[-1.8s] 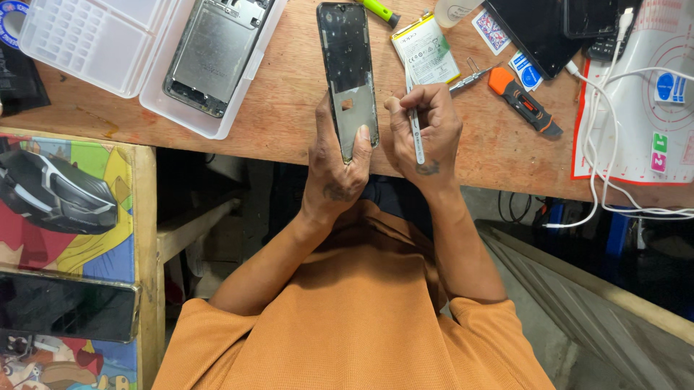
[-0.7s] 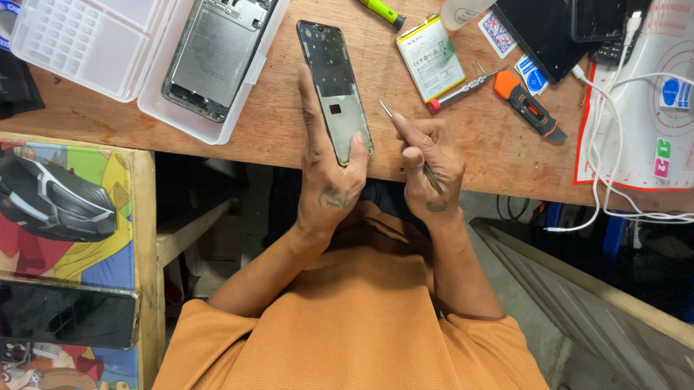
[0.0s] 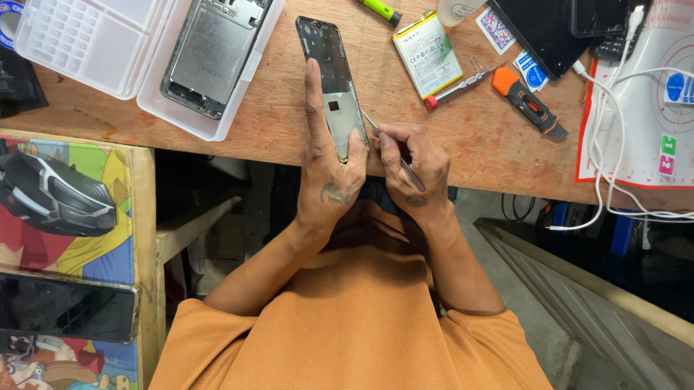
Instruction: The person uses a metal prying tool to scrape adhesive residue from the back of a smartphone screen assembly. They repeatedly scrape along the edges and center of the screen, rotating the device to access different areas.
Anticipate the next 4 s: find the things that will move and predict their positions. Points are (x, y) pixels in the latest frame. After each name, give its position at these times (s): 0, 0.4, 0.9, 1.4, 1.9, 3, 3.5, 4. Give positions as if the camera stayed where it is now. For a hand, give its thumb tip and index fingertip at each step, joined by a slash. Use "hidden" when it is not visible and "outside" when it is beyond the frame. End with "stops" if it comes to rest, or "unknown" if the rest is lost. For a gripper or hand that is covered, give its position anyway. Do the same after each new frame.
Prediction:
metal tweezers prying tool: (394, 153) (386, 143) (387, 147) (385, 141) (381, 137) (373, 95) (363, 81) (384, 77)
right hand: (382, 134)/(386, 126) (376, 125)/(379, 119) (375, 131)/(379, 124) (373, 122)/(376, 115) (370, 120)/(373, 111) (359, 74)/(364, 79) (351, 67)/(356, 66) (364, 57)/(360, 62)

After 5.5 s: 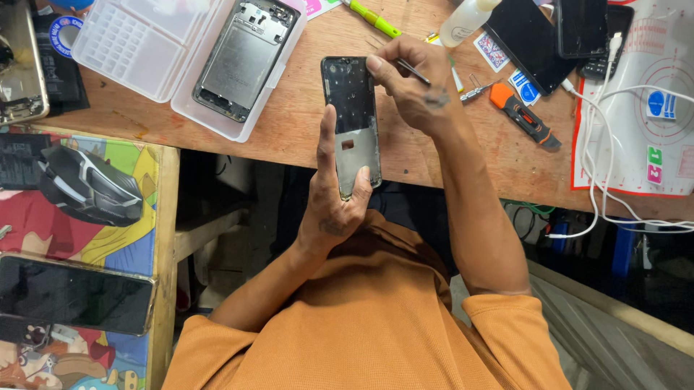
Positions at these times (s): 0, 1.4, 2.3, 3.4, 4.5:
black and silver phone screen frame: (352, 126) (329, 109) (342, 112) (359, 125) (378, 155)
metal tweezers prying tool: (401, 63) (397, 33) outside (454, 164) (416, 162)
left hand: (361, 173)/(323, 110) (343, 153)/(301, 93) (352, 152)/(314, 94) (369, 176)/(325, 112) (384, 202)/(349, 143)
right hand: (369, 61)/(373, 67) (388, 34)/(381, 10) outside (431, 145)/(426, 139) (397, 153)/(404, 155)

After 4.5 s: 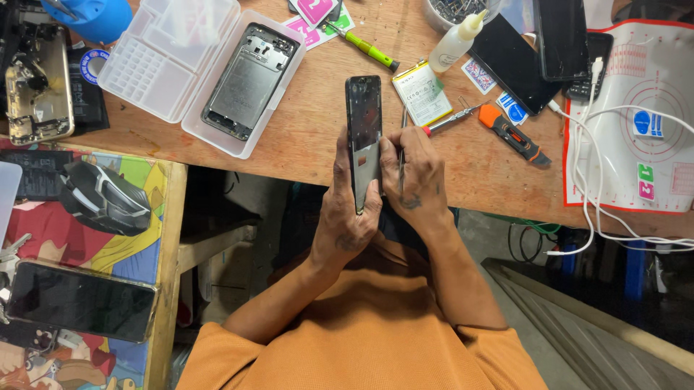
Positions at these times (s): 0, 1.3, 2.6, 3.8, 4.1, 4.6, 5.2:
black and silver phone screen frame: (365, 142) (370, 132) (363, 117) (345, 146) (326, 134) (381, 116) (342, 160)
metal tweezers prying tool: (402, 149) (397, 144) (408, 152) (405, 159) (437, 142) (446, 147) (459, 151)
left hand: (372, 186)/(338, 128) (372, 176)/(348, 119) (371, 164)/(329, 104) (317, 115)/(341, 86) (270, 120)/(310, 81) (408, 154)/(370, 76) (353, 196)/(306, 134)
right hand: (384, 142)/(391, 144) (382, 137)/(390, 137) (379, 141)/(383, 138) (381, 153)/(373, 144) (415, 132)/(407, 124) (426, 137)/(422, 127) (454, 142)/(443, 117)

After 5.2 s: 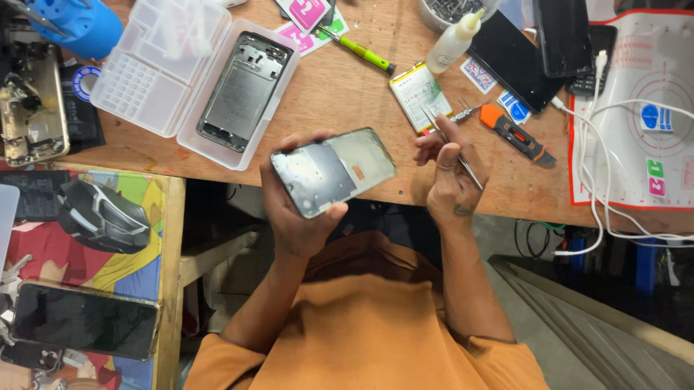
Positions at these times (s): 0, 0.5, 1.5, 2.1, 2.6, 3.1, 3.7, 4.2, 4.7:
black and silver phone screen frame: (334, 170) (333, 159) (356, 147) (339, 136) (339, 133) (338, 131) (336, 132) (337, 133) (343, 124)
metal tweezers prying tool: (455, 154) (439, 156) (406, 126) (395, 209) (390, 203) (390, 207) (384, 190) (384, 190) (389, 173)
left hand: (346, 207)/(297, 144) (348, 190)/(304, 134) (353, 158)/(342, 141) (346, 141)/(326, 124) (347, 149)/(316, 106) (347, 147)/(316, 107) (344, 144)/(314, 108) (345, 146)/(313, 107) (348, 136)/(323, 94)
right hand: (450, 146)/(437, 119) (427, 153)/(427, 119) (394, 124)/(389, 108) (382, 193)/(398, 201) (377, 189)/(392, 199) (375, 191)/(390, 202) (372, 180)/(387, 191) (371, 175)/(384, 186) (375, 157)/(387, 164)

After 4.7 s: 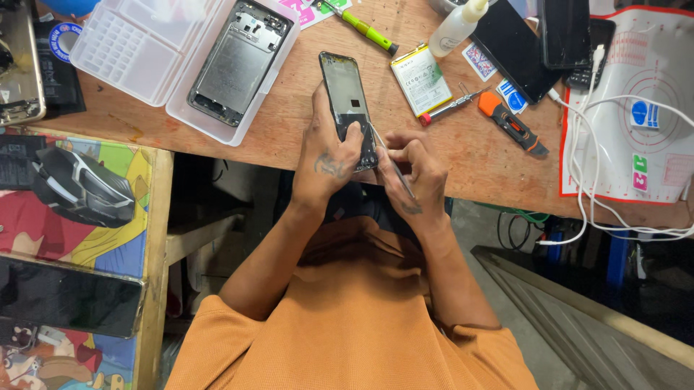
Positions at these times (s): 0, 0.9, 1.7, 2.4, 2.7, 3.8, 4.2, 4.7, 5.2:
black and silver phone screen frame: (349, 112) (348, 112) (349, 112) (347, 114) (347, 112) (344, 112) (347, 109) (339, 121) (338, 125)
metal tweezers prying tool: (395, 166) (387, 150) (390, 157) (375, 110) (403, 166) (400, 196) (402, 190) (401, 184) (394, 186)
left hand: (353, 124)/(328, 78) (354, 123)/(334, 88) (354, 124)/(333, 91) (356, 124)/(334, 90) (355, 125)/(323, 82) (354, 125)/(320, 81) (362, 138)/(347, 99) (357, 129)/(342, 90) (337, 117)/(337, 92)
right hand: (381, 149)/(393, 156) (375, 135)/(388, 142) (379, 143)/(389, 144) (368, 97)/(372, 91) (390, 154)/(398, 155) (390, 180)/(404, 191) (391, 176)/(404, 183) (390, 173)/(400, 180) (383, 172)/(394, 179)

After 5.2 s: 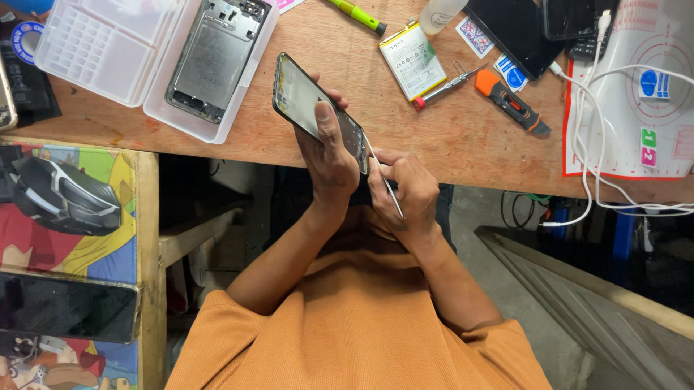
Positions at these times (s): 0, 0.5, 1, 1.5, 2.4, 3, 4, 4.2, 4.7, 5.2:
black and silver phone screen frame: (320, 114) (316, 101) (314, 102) (313, 108) (311, 108) (315, 114) (311, 106) (310, 105) (312, 109) (315, 92)
metal tweezers prying tool: (384, 177) (391, 168) (393, 168) (387, 171) (393, 170) (397, 168) (383, 165) (391, 168) (398, 167) (385, 169)
left hand: (318, 106)/(317, 76) (314, 85)/(317, 68) (315, 86)/(316, 67) (309, 94)/(316, 70) (307, 97)/(311, 70) (315, 110)/(315, 74) (311, 93)/(312, 71) (308, 94)/(310, 70) (310, 102)/(312, 71) (316, 75)/(324, 56)
right hand: (372, 162)/(384, 170) (381, 157)/(395, 168) (381, 156)/(396, 170) (376, 155)/(390, 168) (380, 155)/(395, 168) (383, 149)/(395, 162) (374, 161)/(382, 167) (378, 154)/(394, 167) (384, 149)/(397, 163) (374, 157)/(389, 169)

